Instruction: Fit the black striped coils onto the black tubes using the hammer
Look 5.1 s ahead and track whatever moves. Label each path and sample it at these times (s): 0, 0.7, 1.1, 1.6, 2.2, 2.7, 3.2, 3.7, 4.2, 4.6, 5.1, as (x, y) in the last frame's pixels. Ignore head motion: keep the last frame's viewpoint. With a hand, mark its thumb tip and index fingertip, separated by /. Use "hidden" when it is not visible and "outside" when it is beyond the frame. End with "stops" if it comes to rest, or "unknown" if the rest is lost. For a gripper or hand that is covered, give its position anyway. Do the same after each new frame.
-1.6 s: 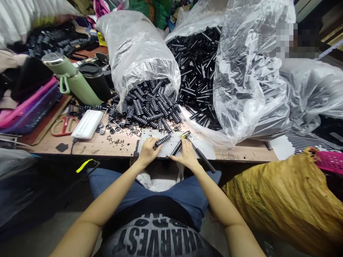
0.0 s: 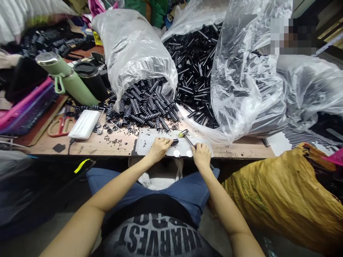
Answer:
small hammer with black handle: (193, 146) (170, 151) (190, 141) (199, 146) (199, 146) (199, 146) (199, 146) (199, 146) (199, 146) (195, 144) (191, 147)
black striped coil: (169, 143) (172, 165) (174, 179) stops
black tube: (173, 142) (173, 165) (174, 179) stops
black striped coil: hidden hidden hidden hidden (168, 138) (156, 143) (162, 135) (163, 147) (166, 147) (168, 142) (167, 142)
black tube: hidden hidden hidden hidden (176, 132) (182, 149) (179, 148) (167, 147) (167, 146) (172, 142) (168, 142)
left hand: (168, 145)/(174, 140) (177, 152)/(178, 140) (170, 140)/(170, 138) (160, 120)/(158, 113) (172, 138)/(171, 140) (156, 145)/(157, 139) (166, 136)/(166, 133) (166, 133)/(170, 135) (170, 135)/(173, 135) (167, 145)/(173, 140) (176, 151)/(174, 139)
right hand: (190, 147)/(194, 144) (174, 152)/(174, 155) (191, 144)/(193, 148) (193, 113)/(190, 113) (182, 124)/(171, 136) (175, 155)/(185, 141) (173, 154)/(185, 139) (164, 161)/(169, 132) (164, 156)/(170, 132) (191, 146)/(195, 143) (190, 153)/(188, 157)

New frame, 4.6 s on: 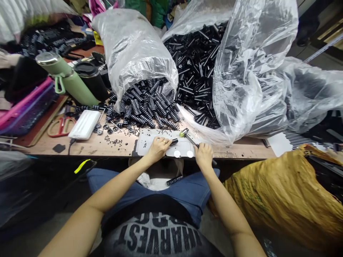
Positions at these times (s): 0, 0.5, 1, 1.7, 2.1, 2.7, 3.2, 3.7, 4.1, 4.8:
small hammer with black handle: (196, 145) (192, 148) (190, 140) (195, 142) stops
black striped coil: (169, 143) (167, 143) (173, 151) hidden hidden hidden hidden hidden hidden hidden
black tube: (173, 142) (168, 143) (174, 151) hidden hidden hidden hidden hidden hidden hidden
black striped coil: hidden hidden hidden hidden hidden (163, 130) (161, 137) (165, 146) (168, 148) (169, 146)
black tube: hidden hidden hidden hidden (189, 109) (170, 127) (175, 142) (167, 147) (169, 148) (170, 146)
left hand: (168, 145)/(173, 140) (176, 152)/(175, 139) (171, 151)/(177, 145) (154, 124)/(156, 123) (149, 124)/(155, 124) (173, 124)/(168, 128) (167, 128)/(169, 128) unknown
right hand: (192, 146)/(196, 144) (191, 154)/(189, 157) (189, 143)/(190, 144) (171, 179)/(168, 173) (194, 119)/(192, 119) (174, 136)/(176, 130) (172, 153)/(178, 127) (162, 160)/(171, 131) (164, 160)/(171, 134) (164, 158)/(173, 134)

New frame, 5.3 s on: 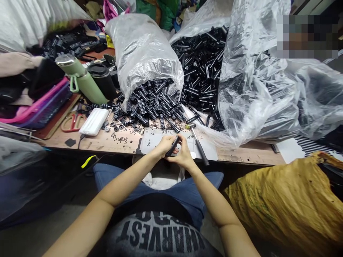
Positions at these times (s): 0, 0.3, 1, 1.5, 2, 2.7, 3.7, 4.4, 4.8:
small hammer with black handle: (198, 144) (198, 144) (193, 156) (178, 152) (199, 146) (203, 147) stops
black striped coil: (173, 147) (177, 145) (172, 144) (166, 143) (177, 166) hidden hidden hidden hidden
black tube: (174, 146) (178, 145) (176, 144) (167, 142) (177, 166) hidden hidden hidden hidden
black striped coil: hidden hidden hidden hidden hidden (165, 135) (170, 130) (167, 142) (170, 146)
black tube: hidden hidden hidden hidden hidden (177, 131) (182, 132) (175, 145) (172, 146)
left hand: (177, 135)/(180, 140) (177, 147)/(181, 138) (171, 147)/(177, 143) (181, 153)/(179, 138) (174, 137)/(173, 130) (173, 125)/(170, 128) (171, 132)/(172, 133) (171, 131)/(174, 130) (175, 131)/(176, 134)
right hand: (168, 157)/(178, 134) (173, 152)/(180, 136) (198, 159)/(196, 165) (180, 157)/(179, 161) (200, 150)/(203, 153) (177, 131)/(178, 127) (182, 133)/(175, 135) (170, 156)/(180, 129) (169, 156)/(175, 130)

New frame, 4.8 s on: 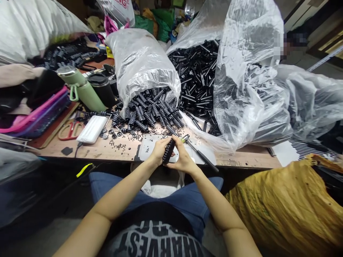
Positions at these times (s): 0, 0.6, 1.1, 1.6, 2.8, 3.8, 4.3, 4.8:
small hammer with black handle: (200, 153) (200, 153) (198, 151) (174, 159) (198, 156) (198, 156) (198, 156) (196, 152)
black striped coil: (168, 152) (173, 145) (170, 147) hidden hidden hidden hidden hidden
black tube: (170, 152) (174, 145) (175, 147) hidden hidden hidden hidden hidden
black striped coil: hidden hidden hidden hidden (168, 138) (167, 151) (172, 146) (170, 149)
black tube: hidden hidden hidden hidden (182, 137) (170, 150) (173, 145) (174, 149)
left hand: (172, 137)/(174, 140) (176, 143)/(177, 141) (168, 150)/(175, 145) (178, 159)/(178, 147) (172, 140)/(171, 137) (171, 136)/(173, 139) (176, 146)/(175, 140) (168, 151)/(175, 147)
right hand: (167, 163)/(173, 136) (167, 160)/(174, 138) (199, 154)/(199, 157) (177, 162)/(177, 165) (185, 138)/(181, 137) (164, 165)/(173, 135) (167, 157)/(175, 138) (196, 156)/(195, 159)

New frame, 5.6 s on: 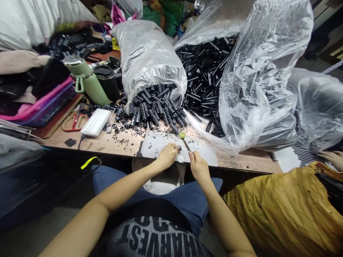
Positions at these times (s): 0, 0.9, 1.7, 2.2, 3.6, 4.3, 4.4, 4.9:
small hammer with black handle: (189, 150) (201, 155) (201, 155) (201, 155) (201, 155) (200, 152) (201, 153) (194, 157)
black striped coil: hidden (165, 135) (166, 135) (168, 147) (171, 149) (177, 146) (176, 148) (174, 149)
black tube: hidden (196, 115) (179, 153) (179, 154) (172, 149) (180, 145) (180, 147) (175, 149)
left hand: (177, 151)/(179, 147) (167, 131)/(161, 126) (171, 144)/(174, 136) (173, 150)/(176, 141) (175, 135)/(177, 141) (172, 149)/(178, 144) (173, 150)/(178, 145) (187, 161)/(182, 145)
right hand: (190, 153)/(190, 158) (201, 120)/(201, 120) (175, 162)/(180, 141) (177, 162)/(180, 144) (165, 161)/(175, 135) (198, 153)/(202, 154) (200, 155)/(201, 158) (197, 161)/(194, 166)

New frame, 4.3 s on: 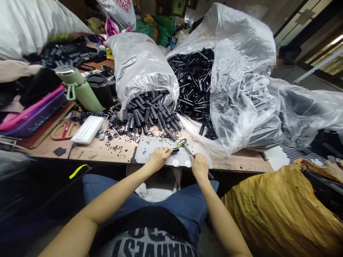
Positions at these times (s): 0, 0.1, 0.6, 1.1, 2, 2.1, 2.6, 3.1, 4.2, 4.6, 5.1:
small hammer with black handle: (193, 156) (194, 157) (187, 162) (188, 157) (200, 163) (202, 164) (202, 164) (202, 164) (198, 157) (180, 159) (195, 153)
black striped coil: hidden hidden hidden hidden (168, 134) (168, 137) (164, 148) (166, 155) (171, 152) (166, 154) hidden
black tube: hidden hidden hidden hidden (176, 138) (174, 142) (171, 152) (168, 154) (175, 151) (167, 154) hidden
left hand: (166, 155)/(172, 149) (167, 155)/(172, 150) (182, 166)/(176, 150) (172, 157)/(174, 153) (177, 135)/(173, 135) (178, 138)/(172, 139) (168, 136)/(171, 134) (172, 139)/(174, 144) (167, 154)/(173, 150) (178, 166)/(177, 151) (174, 168)/(176, 162)
right hand: (192, 158)/(195, 159) (194, 159)/(195, 162) (189, 165)/(187, 171) (190, 162)/(190, 167) (179, 140)/(178, 141) (169, 152)/(175, 137) (164, 165)/(176, 135) (161, 167)/(172, 138) (195, 158)/(193, 160) (177, 161)/(177, 164) (194, 154)/(196, 158)

